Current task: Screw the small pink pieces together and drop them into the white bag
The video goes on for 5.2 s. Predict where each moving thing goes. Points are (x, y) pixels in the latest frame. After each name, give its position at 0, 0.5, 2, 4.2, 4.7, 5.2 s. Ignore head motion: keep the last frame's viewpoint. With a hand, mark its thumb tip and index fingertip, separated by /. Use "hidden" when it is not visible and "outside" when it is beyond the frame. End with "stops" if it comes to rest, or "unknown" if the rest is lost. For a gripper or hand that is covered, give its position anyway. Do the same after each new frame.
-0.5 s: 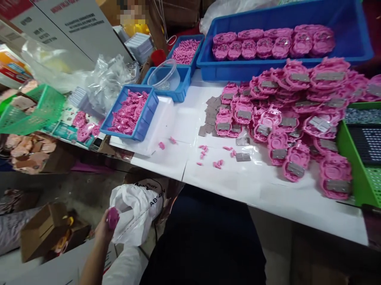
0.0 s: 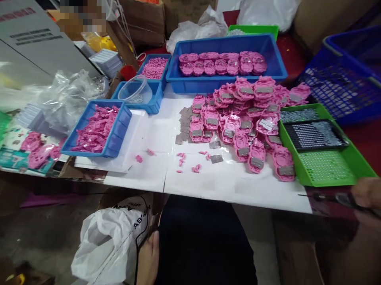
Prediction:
pink plastic toy shell: (256, 157) (254, 157) (266, 199) (260, 192) (261, 193) (265, 195)

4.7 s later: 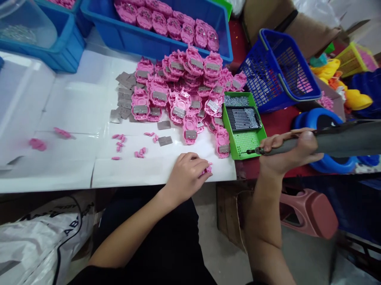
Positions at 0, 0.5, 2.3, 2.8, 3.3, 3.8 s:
electric screwdriver: (298, 143) hidden hidden hidden (315, 151) (329, 146)
pink plastic toy shell: (206, 169) (208, 170) outside hidden hidden hidden
left hand: (210, 171)/(209, 169) (212, 173)/(208, 170) outside unknown

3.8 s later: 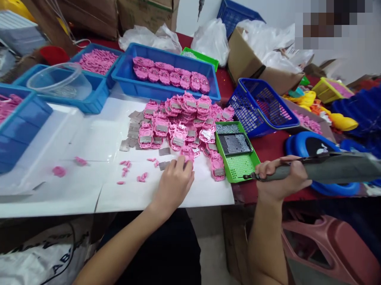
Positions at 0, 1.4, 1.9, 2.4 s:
electric screwdriver: (304, 169) hidden (240, 183) (296, 173)
pink plastic toy shell: (187, 155) (215, 193) stops
left hand: (188, 170)/(190, 166) (219, 193)/(218, 188) stops

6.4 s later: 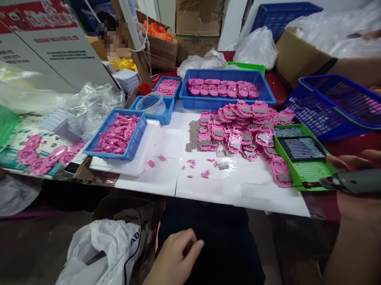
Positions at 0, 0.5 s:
pink plastic toy shell: (204, 140) (203, 132)
left hand: (196, 237)/(193, 252) (208, 147)/(204, 142)

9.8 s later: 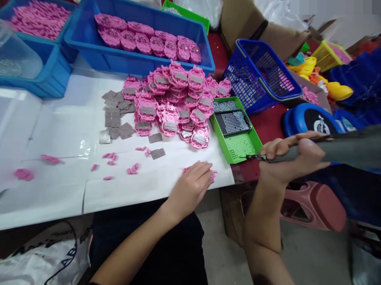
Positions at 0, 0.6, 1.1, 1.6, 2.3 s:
electric screwdriver: hidden (257, 164) (278, 152) (293, 143) (307, 147)

